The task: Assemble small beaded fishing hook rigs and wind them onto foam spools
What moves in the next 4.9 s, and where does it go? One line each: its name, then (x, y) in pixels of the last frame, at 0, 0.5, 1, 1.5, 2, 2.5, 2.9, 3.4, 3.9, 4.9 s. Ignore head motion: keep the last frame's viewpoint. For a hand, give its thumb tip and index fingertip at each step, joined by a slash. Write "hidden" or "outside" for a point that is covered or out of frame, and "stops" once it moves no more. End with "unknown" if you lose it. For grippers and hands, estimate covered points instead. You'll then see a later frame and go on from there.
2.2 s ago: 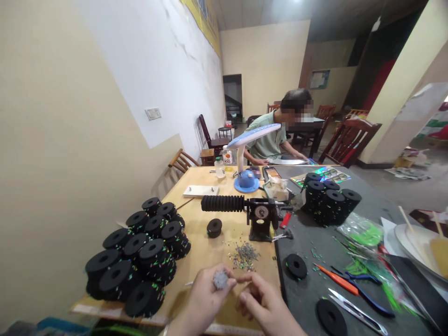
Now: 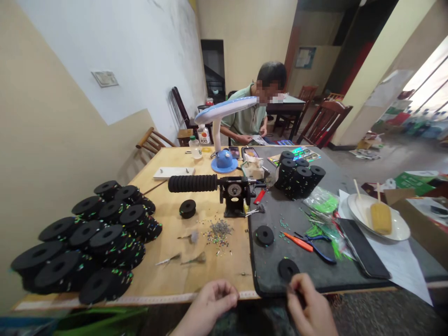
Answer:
silver thread snips: (269, 285) (246, 296) (250, 296) (300, 263) (308, 267) stops
left hand: (241, 296)/(236, 303) (243, 300)/(235, 304) (244, 302)/(238, 306) (211, 280)/(209, 285) (202, 286)/(203, 291) (166, 301)/(168, 304) (181, 333)/(189, 329) (177, 329)/(187, 321) (179, 324)/(189, 309) (183, 326)/(195, 301)
right hand: (288, 289)/(290, 290) (248, 303)/(252, 314) (253, 301)/(258, 312) (301, 268)/(303, 258) (203, 294)/(203, 300) (209, 296)/(208, 308) (205, 293)/(205, 303) (200, 293)/(200, 302) (199, 293)/(199, 301) (244, 291)/(240, 298)

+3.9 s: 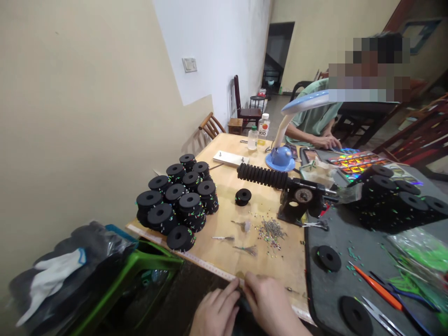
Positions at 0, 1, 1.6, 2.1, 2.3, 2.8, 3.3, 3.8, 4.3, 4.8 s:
left hand: (233, 305)/(241, 296) (232, 307)/(242, 289) (233, 307)/(243, 288) (233, 307)/(243, 289) (233, 307)/(244, 289) (260, 316)/(269, 294) (286, 296)/(279, 311) (290, 296)/(282, 309) (287, 292)/(281, 307) (308, 322)/(313, 315)
right hand: (249, 285)/(248, 292) (297, 310)/(292, 314) (304, 316)/(296, 319) (294, 307)/(289, 313) (291, 306)/(284, 311) (292, 307)/(286, 312) (316, 319)/(309, 319) (307, 310)/(301, 316) (315, 307)/(299, 288) (312, 309)/(298, 290)

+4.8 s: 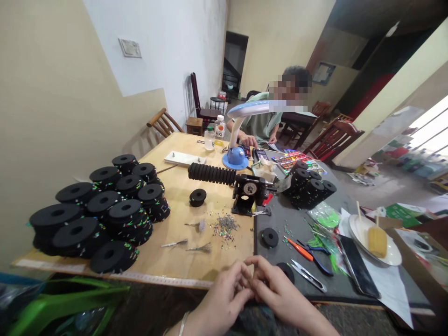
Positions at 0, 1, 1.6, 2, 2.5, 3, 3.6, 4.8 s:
left hand: (250, 293)/(253, 285) (253, 284)/(249, 293) (257, 286)/(253, 296) (252, 279)/(248, 291) (254, 284)/(253, 291) (255, 284)/(253, 293) (255, 285)/(254, 294) (258, 284)/(258, 289)
right hand: (253, 281)/(243, 269) (264, 281)/(267, 290) (263, 283)/(265, 291) (266, 279)/(261, 284) (266, 284)/(265, 290) (264, 290)/(261, 295) (264, 291)/(262, 295) (268, 286)/(270, 293)

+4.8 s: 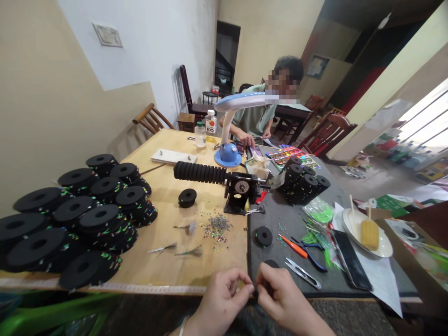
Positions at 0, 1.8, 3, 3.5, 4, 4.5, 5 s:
black foam spool: (271, 266) (250, 297) (235, 279) (237, 285) (238, 317) (240, 310) (240, 316)
left hand: (250, 287)/(250, 292) (245, 317)/(243, 277) (231, 288)/(229, 262) (244, 292)/(238, 276) (239, 316)/(242, 307) (247, 310)/(239, 305) (244, 314)/(239, 304)
right hand: (260, 289)/(262, 297) (261, 296)/(238, 289) (242, 301)/(238, 306) (247, 305)/(245, 318) (253, 304)/(249, 311) (247, 317)/(244, 318) (254, 305)/(248, 309)

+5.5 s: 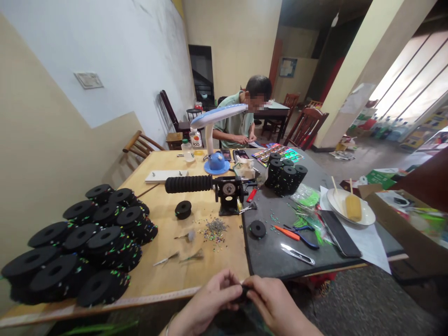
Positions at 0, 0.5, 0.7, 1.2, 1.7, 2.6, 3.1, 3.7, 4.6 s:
black foam spool: (240, 294) (240, 294) (240, 295) (243, 304) (244, 308) (244, 308) (237, 302) (238, 305) (239, 309)
left hand: (242, 290)/(238, 287) (235, 298)/(237, 278) (239, 295)/(239, 275) (241, 308)/(243, 286) (246, 306)/(245, 292) (241, 302)/(241, 291) (236, 298)/(234, 287) (234, 299)/(234, 284) (243, 297)/(239, 293)
right hand: (249, 292)/(242, 292) (251, 282)/(249, 293) (248, 286)/(245, 293) (248, 287)/(247, 298) (246, 290)/(247, 301) (249, 285)/(249, 299) (254, 275)/(250, 269) (242, 291)/(243, 300) (242, 295)/(240, 306)

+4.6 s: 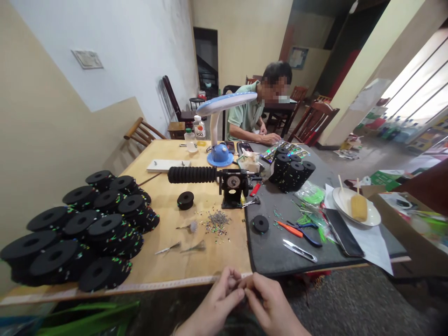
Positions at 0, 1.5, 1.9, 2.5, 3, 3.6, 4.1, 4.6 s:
black foam spool: (242, 302) (232, 289) (227, 286) (219, 281) (212, 276) (212, 280) stops
left hand: (246, 292)/(241, 287) (233, 283)/(226, 279) unknown
right hand: (244, 289)/(242, 299) (252, 259)/(249, 259) (237, 240)/(232, 242) (233, 236)/(229, 240) (226, 270)/(223, 273) (226, 276)/(223, 281) (225, 278)/(225, 285) (225, 280)/(225, 288)

